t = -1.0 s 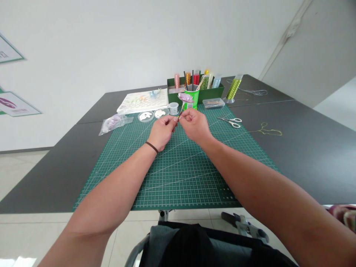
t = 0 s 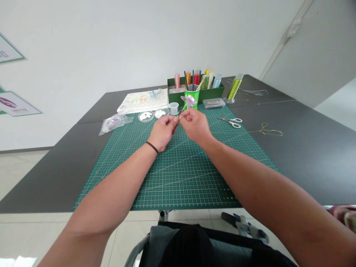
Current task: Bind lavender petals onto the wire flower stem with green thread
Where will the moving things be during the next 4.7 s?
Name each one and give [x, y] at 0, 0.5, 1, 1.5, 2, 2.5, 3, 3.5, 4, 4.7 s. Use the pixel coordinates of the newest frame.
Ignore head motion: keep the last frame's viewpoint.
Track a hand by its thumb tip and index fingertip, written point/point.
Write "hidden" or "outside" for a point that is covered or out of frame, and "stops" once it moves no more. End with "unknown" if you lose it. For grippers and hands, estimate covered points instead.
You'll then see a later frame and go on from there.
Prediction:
green thread: [263, 131] [263, 131] [263, 131] [263, 130] [262, 130] [261, 130] [259, 130] [250, 130] stops

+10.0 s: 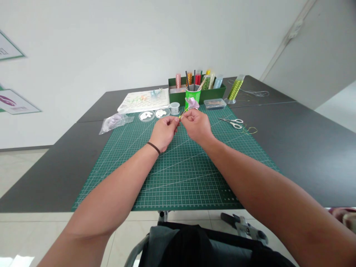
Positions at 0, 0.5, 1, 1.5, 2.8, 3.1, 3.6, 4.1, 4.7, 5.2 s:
lavender flower on wire stem: [191, 106] [188, 103] [185, 101] [188, 104] [188, 104] [188, 104] [187, 102] [185, 101] [189, 103] [190, 104]
left hand: [179, 118]/[180, 124] [180, 119]/[183, 122] [179, 117]/[182, 123] [179, 119]/[182, 116] [178, 118]/[181, 114] [178, 118]/[180, 114] [178, 119]/[182, 119] stops

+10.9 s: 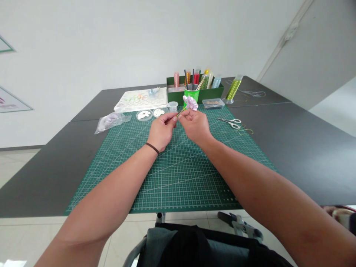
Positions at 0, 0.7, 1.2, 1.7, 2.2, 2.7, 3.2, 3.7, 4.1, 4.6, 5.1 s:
left hand: [177, 118]/[180, 115] [178, 119]/[181, 117] [177, 118]/[180, 117] [178, 120]/[178, 115] [176, 117]/[178, 126] [178, 118]/[178, 123] [177, 118]/[177, 127] [175, 118]/[177, 125] [177, 119]/[177, 122] stops

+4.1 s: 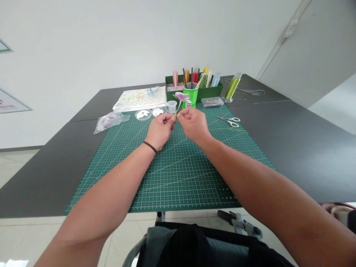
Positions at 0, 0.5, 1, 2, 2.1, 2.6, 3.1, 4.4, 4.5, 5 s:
left hand: [175, 118]/[176, 121] [176, 118]/[178, 120] [176, 117]/[177, 120] [177, 117]/[178, 116] [177, 117]/[178, 116] [175, 117]/[179, 114] [176, 119]/[177, 114] [175, 118]/[178, 117] stops

